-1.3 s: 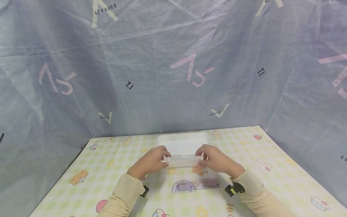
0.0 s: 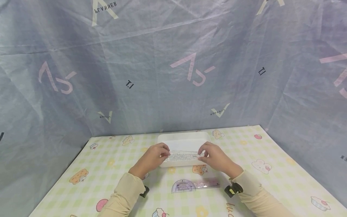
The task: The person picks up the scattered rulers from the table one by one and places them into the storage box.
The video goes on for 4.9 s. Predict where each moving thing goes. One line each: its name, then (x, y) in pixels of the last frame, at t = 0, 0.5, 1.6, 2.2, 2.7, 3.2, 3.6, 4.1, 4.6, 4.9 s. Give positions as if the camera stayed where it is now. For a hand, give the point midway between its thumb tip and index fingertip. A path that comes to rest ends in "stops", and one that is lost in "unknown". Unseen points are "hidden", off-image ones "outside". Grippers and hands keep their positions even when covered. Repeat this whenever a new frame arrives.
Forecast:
left hand: (170, 157) (171, 158) (172, 161) (175, 164) (182, 172) (185, 185) (184, 190) (183, 189) (184, 185) (185, 182)
right hand: (199, 158) (199, 156) (199, 157) (196, 156) (192, 162) (189, 174) (189, 183) (189, 188) (187, 185) (188, 184)

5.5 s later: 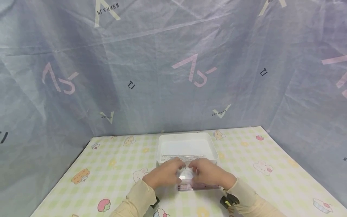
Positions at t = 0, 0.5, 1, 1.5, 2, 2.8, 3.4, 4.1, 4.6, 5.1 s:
translucent purple protractor: (186, 174) (187, 162) (186, 161) (185, 159) stops
left hand: (184, 175) (182, 165) (181, 162) stops
right hand: (191, 175) (193, 165) (194, 162) (194, 160) (194, 161) (193, 160) (193, 162) stops

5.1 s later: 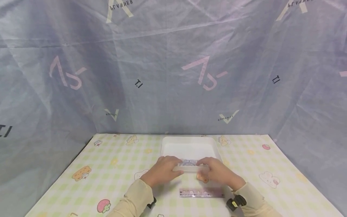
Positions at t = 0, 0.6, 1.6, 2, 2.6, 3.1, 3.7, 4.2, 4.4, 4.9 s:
pink patterned ruler: (202, 193) (202, 193) (202, 193) (202, 193) (202, 193) (202, 193) (202, 192) (200, 188) (199, 186) (198, 184)
left hand: (183, 167) (182, 175) (183, 187) (184, 188) (183, 194) (182, 194) (185, 196) (185, 186) (185, 184) (186, 189)
right hand: (198, 168) (215, 175) (215, 187) (215, 192) (216, 195) (216, 195) (214, 191) (214, 186) (213, 185) (212, 181)

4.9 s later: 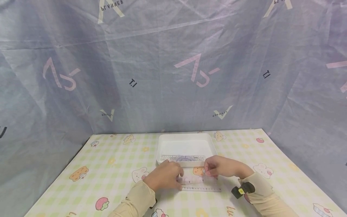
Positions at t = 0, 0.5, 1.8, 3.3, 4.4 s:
pink patterned ruler: (194, 179) (191, 171) (186, 158) stops
left hand: (183, 184) (177, 173) (171, 159) (172, 160) (173, 157)
right hand: (207, 175) (205, 170) (202, 160) stops

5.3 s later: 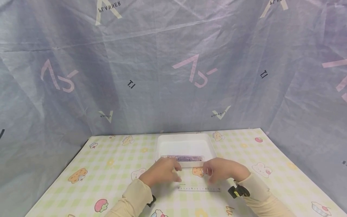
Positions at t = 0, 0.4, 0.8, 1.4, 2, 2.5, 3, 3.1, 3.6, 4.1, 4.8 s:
clear ruler with black scale: (200, 188) (200, 188) (200, 188) (198, 190) (197, 184) (192, 174) (191, 172) (190, 169) (188, 160) (186, 156) (185, 154)
left hand: (182, 176) (182, 183) (182, 188) (181, 188) (181, 184) (179, 177) (177, 173) (177, 171) (174, 164) (172, 158) (173, 158)
right hand: (209, 180) (211, 185) (213, 187) (212, 190) (210, 185) (207, 177) (206, 173) (205, 170) (204, 163) (202, 159) (198, 156)

